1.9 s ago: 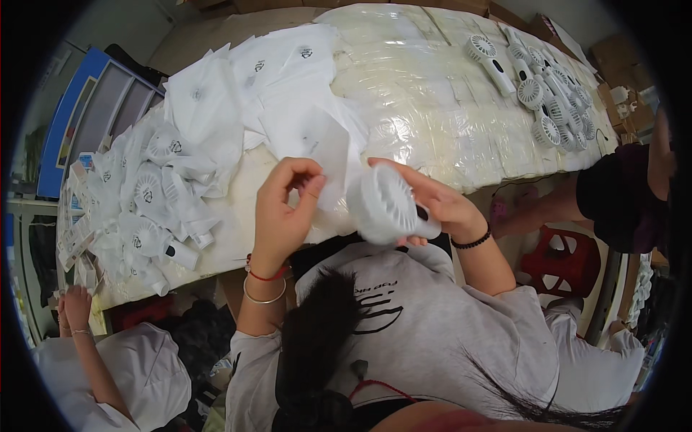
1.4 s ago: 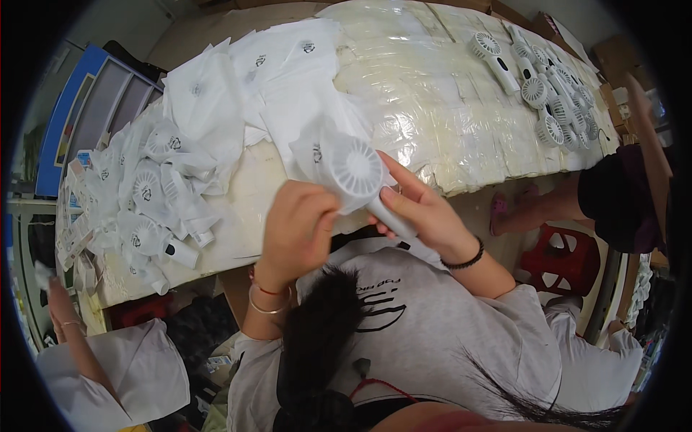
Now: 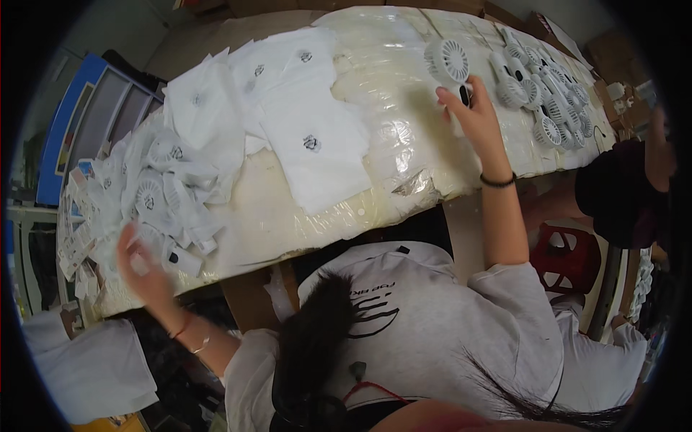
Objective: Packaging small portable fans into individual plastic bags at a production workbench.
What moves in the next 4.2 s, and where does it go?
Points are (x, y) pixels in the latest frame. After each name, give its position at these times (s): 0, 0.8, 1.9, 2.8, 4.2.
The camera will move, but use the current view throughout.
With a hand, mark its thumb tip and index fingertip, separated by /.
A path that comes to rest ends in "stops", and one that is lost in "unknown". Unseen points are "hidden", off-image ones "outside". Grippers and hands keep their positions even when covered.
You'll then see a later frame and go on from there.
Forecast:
white handheld fan: (454, 73) (398, 124) (353, 183) (173, 225) hidden
white handheld fan: hidden hidden (461, 79) (461, 79) (422, 125)
translucent plastic bag: (317, 151) (319, 152) (333, 153) (171, 209) hidden
left hand: (148, 242)/(134, 226) (327, 186)/(327, 183) (343, 200)/(344, 194) (190, 250)/(173, 240) (253, 222)/(249, 208)
right hand: (445, 93)/(443, 85) (400, 153)/(410, 116) (377, 201)/(365, 161) (440, 94)/(453, 68) (425, 153)/(422, 134)

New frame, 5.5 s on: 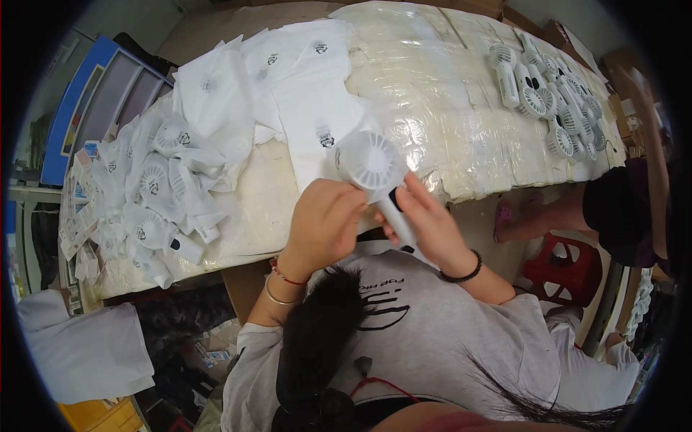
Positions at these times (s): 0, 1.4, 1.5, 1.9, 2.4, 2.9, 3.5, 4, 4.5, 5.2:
white handheld fan: (503, 60) (477, 96) (454, 108) (459, 119) (433, 160) (381, 232) (371, 221) (385, 229) (378, 229) (379, 180)
translucent plastic bag: (322, 138) (322, 138) (322, 138) (345, 145) (333, 142) (326, 177) (312, 177) (335, 180) (347, 162) (373, 171)
left hand: (352, 204)/(357, 201) (106, 279)/(99, 280) (123, 274)/(114, 262) (348, 190)/(351, 178) (338, 181)/(337, 175) (324, 194)/(325, 185) (319, 219)/(320, 214) (329, 233)/(330, 227) (332, 217)/(327, 211) (401, 236)/(394, 202)
right hand: (400, 192)/(392, 165) (472, 115)/(480, 99) (449, 132)/(445, 109) (450, 148)/(448, 122) (439, 170)/(445, 118) (402, 229)/(366, 185) (390, 223)/(367, 187) (401, 233)/(372, 194) (394, 232)/(379, 188) (398, 199)/(381, 161)

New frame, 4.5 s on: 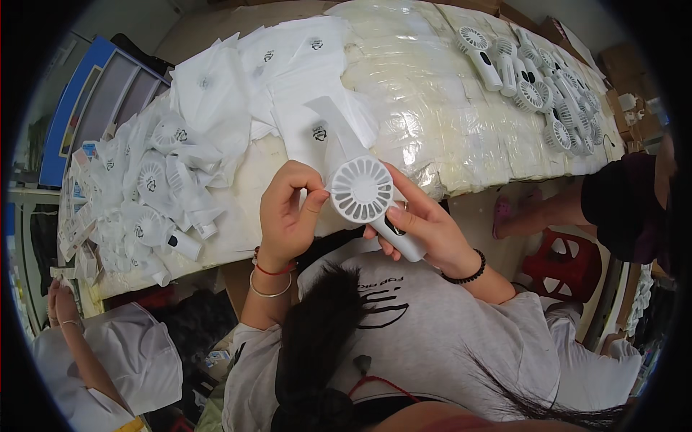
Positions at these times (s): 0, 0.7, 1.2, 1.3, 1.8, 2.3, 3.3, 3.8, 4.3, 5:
white handheld fan: (372, 203) (369, 156) (92, 273) hidden hidden hidden hidden hidden hidden hidden
white handheld fan: hidden (473, 47) (473, 47) (473, 47) (457, 57) (461, 93) (366, 206) (366, 174) (214, 191) hidden
white handheld fan: hidden hidden hidden hidden hidden hidden (484, 67) (484, 67) (484, 67) (433, 105)
translucent plastic bag: (341, 140) (367, 149) (90, 271) hidden hidden hidden hidden hidden hidden hidden
translucent plastic bag: (311, 134) (311, 134) (311, 134) (311, 134) (311, 134) (336, 118) (326, 124) (344, 150) (214, 182) hidden
left hand: (327, 197)/(322, 191) (397, 217)/(388, 181) (111, 265)/(102, 262) (119, 273)/(115, 271) (164, 239)/(157, 221) (346, 162)/(345, 153) (338, 173)/(339, 165) (361, 193)/(367, 188) (246, 253)/(234, 232) (102, 250)/(94, 244)
right hand: (389, 211)/(374, 170) (393, 178)/(376, 143) (488, 74)/(484, 54) (487, 54)/(486, 38) (447, 53)/(477, 33) (464, 118)/(456, 109) (398, 205)/(355, 161) (384, 193)/(379, 159) (307, 189)/(292, 154) (416, 100)/(438, 72)

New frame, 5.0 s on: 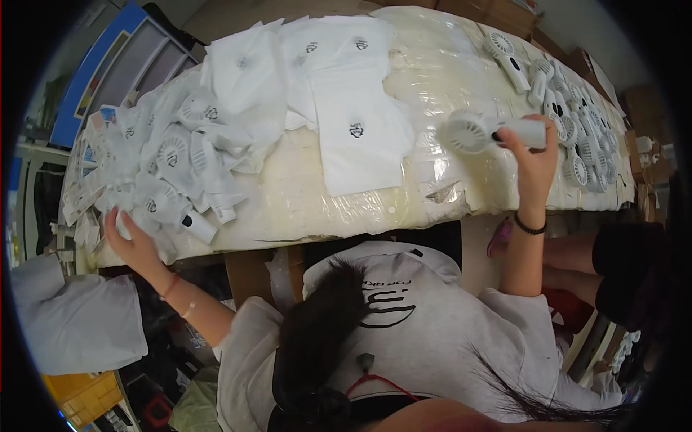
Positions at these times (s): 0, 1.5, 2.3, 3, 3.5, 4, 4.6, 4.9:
white handheld fan: (490, 133) (414, 192) (391, 161) (93, 238) (111, 213) hidden hidden hidden
white handheld fan: hidden (549, 139) (549, 139) (523, 107) (530, 123) (508, 143) (507, 134) (506, 137)
translucent plastic bag: (357, 134) (387, 145) (391, 155) (94, 231) (110, 209) hidden hidden hidden
left hand: (126, 215)/(116, 207) (395, 199)/(401, 193) (418, 234)/(410, 198) (110, 243)/(100, 242) (117, 221)/(109, 220) (340, 170)/(351, 156) (412, 176)/(413, 169) (413, 178)/(411, 174)
right hand: (502, 134)/(521, 114) (443, 211)/(432, 172) (415, 203)/(398, 170) (505, 107)/(517, 87) (550, 138)/(565, 123) (502, 174)/(506, 145) (504, 164)/(506, 135) (503, 165)/(507, 136)

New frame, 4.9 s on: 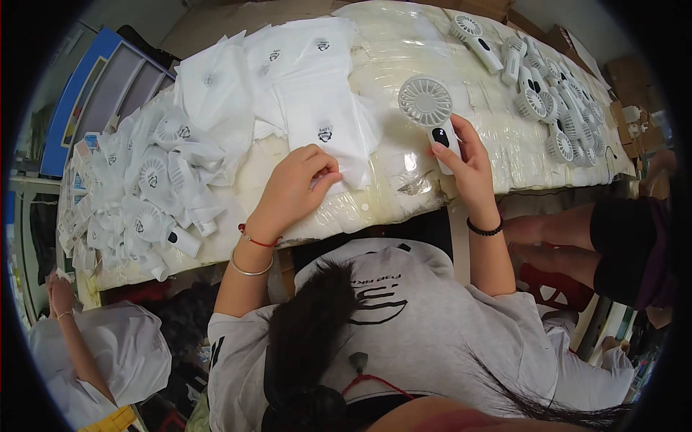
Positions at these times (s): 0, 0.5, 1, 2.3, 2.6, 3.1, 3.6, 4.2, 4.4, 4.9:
white handheld fan: (431, 117) (398, 185) (354, 212) (98, 257) hidden hidden hidden hidden hidden hidden
white handheld fan: (475, 40) (475, 40) (475, 40) (450, 52) (428, 126) (447, 119) (361, 233) (368, 192) (358, 185) (246, 222)
translucent plastic bag: (325, 134) (309, 149) (353, 147) (110, 236) hidden hidden hidden hidden hidden hidden
translucent plastic bag: hidden hidden (286, 168) (286, 168) (286, 168) (353, 132) (322, 156) (343, 146) (336, 176) (239, 211)
left hand: (334, 180)/(332, 175) (301, 195)/(302, 191) (317, 229)/(316, 220) (120, 258)/(112, 255) (235, 203)/(231, 183) (353, 186)/(355, 179) (340, 198)/(341, 190) (338, 209)/(338, 206) (373, 209)/(380, 201) (289, 247)/(272, 236)
right hand: (436, 148)/(440, 115) (414, 200)/(409, 143) (368, 226)/(361, 178) (445, 92)/(450, 78) (425, 160)/(422, 138) (441, 158)/(442, 124) (393, 233)/(354, 187) (388, 203)/(377, 166) (378, 212)/(376, 163) (334, 244)/(315, 219)

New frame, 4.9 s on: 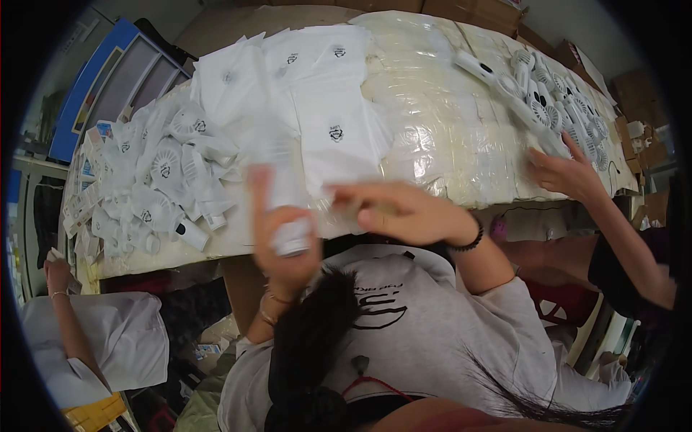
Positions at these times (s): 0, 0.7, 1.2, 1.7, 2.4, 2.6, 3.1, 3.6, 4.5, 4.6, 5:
white handheld fan: (281, 194) (123, 247) (133, 250) (148, 243) (148, 243) (148, 243) (148, 243) hidden hidden hidden hidden
white handheld fan: (523, 110) (496, 93) (481, 133) (471, 125) (387, 205) (380, 189) (357, 184) (223, 199) hidden hidden hidden
white handheld fan: hidden hidden hidden hidden hidden hidden (492, 100) (492, 100) (438, 105) (426, 123) (436, 116)
translucent plastic bag: (278, 181) (120, 244) (132, 241) (148, 232) (148, 232) (148, 232) (148, 232) hidden hidden hidden hidden
translucent plastic bag: (338, 136) (338, 136) (338, 136) (341, 138) (360, 161) (366, 161) (343, 152) (280, 161) hidden hidden hidden
left hand: (315, 224)/(303, 210) (131, 249)/(115, 253) (135, 253)/(124, 254) (364, 181)/(368, 171) (343, 183)/(344, 178) (332, 198)/(332, 192) (372, 205)/(376, 198) (274, 219)/(264, 206) (142, 201)/(132, 190) (222, 182)/(220, 168) (339, 170)/(344, 162)
right hand: (358, 220)/(340, 201) (479, 94)/(490, 76) (492, 154)/(493, 130) (465, 153)/(460, 130) (406, 212)/(376, 174) (399, 201)/(379, 166) (384, 193)/(382, 153) (330, 204)/(313, 178) (457, 108)/(473, 92) (450, 139)/(456, 123) (435, 141)/(431, 124)

